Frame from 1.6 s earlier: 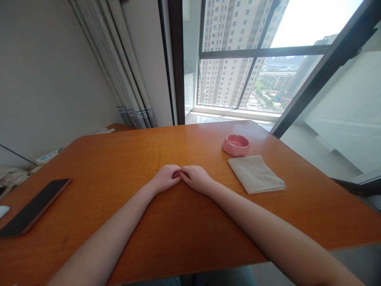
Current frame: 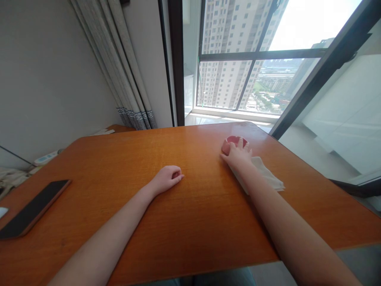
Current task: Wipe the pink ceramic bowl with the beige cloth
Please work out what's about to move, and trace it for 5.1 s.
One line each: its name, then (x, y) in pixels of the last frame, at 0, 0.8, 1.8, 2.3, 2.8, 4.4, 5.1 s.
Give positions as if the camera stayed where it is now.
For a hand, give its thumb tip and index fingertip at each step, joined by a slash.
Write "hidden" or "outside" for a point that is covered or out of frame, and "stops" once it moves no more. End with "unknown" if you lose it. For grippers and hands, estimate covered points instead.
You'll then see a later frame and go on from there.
pink ceramic bowl: (235, 145) (195, 153) (116, 151) (119, 154) stops
beige cloth: (263, 175) (263, 175) (263, 175) (263, 175) (263, 175) (93, 195) (91, 198)
left hand: (183, 176)/(178, 180) (182, 171)/(183, 159) (129, 156)/(124, 155) (131, 158)/(126, 156) (145, 154)/(137, 141) (107, 192)/(112, 182) (189, 163)/(187, 165)
right hand: (222, 153)/(231, 143) (193, 164)/(197, 162) (185, 176)/(184, 165) (185, 176)/(185, 164) (220, 162)/(219, 161) (203, 158)/(200, 159) (205, 157)/(201, 158)

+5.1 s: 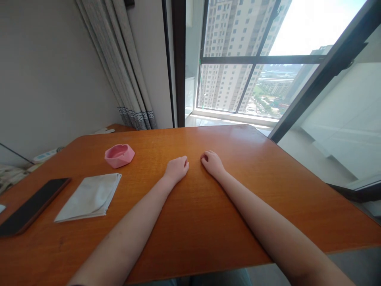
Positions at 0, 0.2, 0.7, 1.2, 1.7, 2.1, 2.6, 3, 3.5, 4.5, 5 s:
pink ceramic bowl: (120, 155) (120, 155) (120, 155) (120, 155) (120, 155) (120, 155) (121, 153) (131, 151) (182, 156) stops
left hand: (188, 164)/(186, 166) (189, 163)/(187, 166) (189, 163)/(187, 167) (188, 164)/(187, 168) (188, 163)/(187, 167) (187, 164)/(186, 165) (132, 157)/(125, 155) (140, 157)/(137, 156) (188, 170)/(185, 169) (177, 163)/(177, 153) (85, 194)/(84, 189)
right hand: (204, 158)/(201, 159) (199, 160)/(195, 160) (191, 160)/(189, 161) (190, 162)/(188, 165) (189, 161)/(189, 165) (190, 159)/(189, 163) (190, 160)/(188, 162) (192, 157)/(188, 158) (193, 150)/(191, 150) (188, 154)/(187, 152) (190, 152)/(187, 152)

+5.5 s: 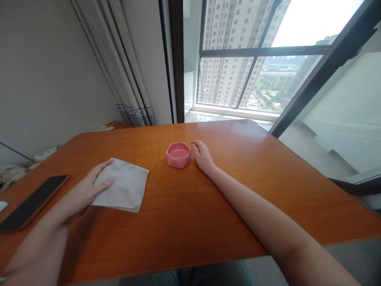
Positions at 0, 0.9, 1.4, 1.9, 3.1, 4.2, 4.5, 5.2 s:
pink ceramic bowl: (179, 155) (177, 156) (171, 155) (165, 154) (161, 152) (167, 153) stops
beige cloth: (121, 185) (185, 147) (180, 156) (171, 160) (166, 160) (177, 154) stops
left hand: (121, 174)/(118, 159) (170, 157)/(168, 148) unknown
right hand: (193, 145)/(190, 147) (190, 149)/(190, 150) (184, 161)/(181, 160) (176, 165)/(172, 165) (173, 169)/(162, 164) (173, 162)/(174, 164) (172, 164)/(173, 166) (174, 164)/(175, 167)

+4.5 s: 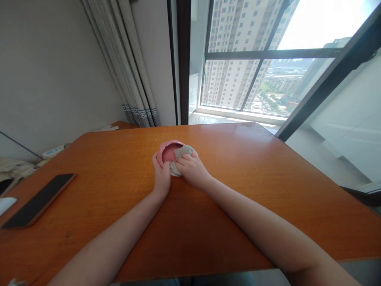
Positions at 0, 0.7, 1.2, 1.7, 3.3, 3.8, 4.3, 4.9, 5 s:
left hand: (169, 161)/(162, 152) (173, 162)/(162, 147) (175, 161)/(162, 146) (173, 160)/(164, 144) (168, 159)/(167, 152) (169, 161)/(165, 153) unknown

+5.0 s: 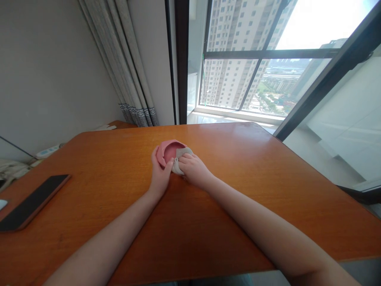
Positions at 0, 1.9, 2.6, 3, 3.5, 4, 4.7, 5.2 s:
beige cloth: (180, 160) (180, 158) (184, 158) (182, 158) (179, 160) (181, 161) (174, 165) (175, 164)
left hand: (172, 160)/(160, 147) (168, 161)/(161, 149) (173, 161)/(159, 146) (170, 161)/(162, 146) (170, 158)/(161, 148) (170, 156)/(164, 151) (166, 155)/(160, 156) unknown
right hand: (179, 169)/(178, 168) (179, 165)/(179, 167) (181, 163)/(183, 166) (180, 164)/(180, 166) (178, 167)/(178, 166) (179, 169)/(177, 165) (176, 174)/(167, 167) (172, 169)/(174, 168)

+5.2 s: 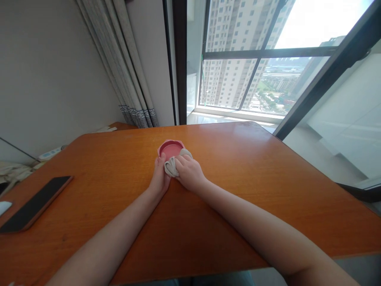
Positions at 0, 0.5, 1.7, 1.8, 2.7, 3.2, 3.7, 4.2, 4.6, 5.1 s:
beige cloth: (176, 164) (183, 161) (181, 158) (178, 158) (182, 159) (180, 161) (179, 163) (184, 162) stops
right hand: (173, 169)/(175, 168) (175, 173)/(177, 169) (179, 172)/(177, 154) (179, 170)/(175, 154) (173, 169)/(179, 165) (176, 173)/(176, 168) (173, 172)/(177, 168) (176, 177)/(181, 170) (174, 172)/(176, 169) (174, 174)/(180, 169)

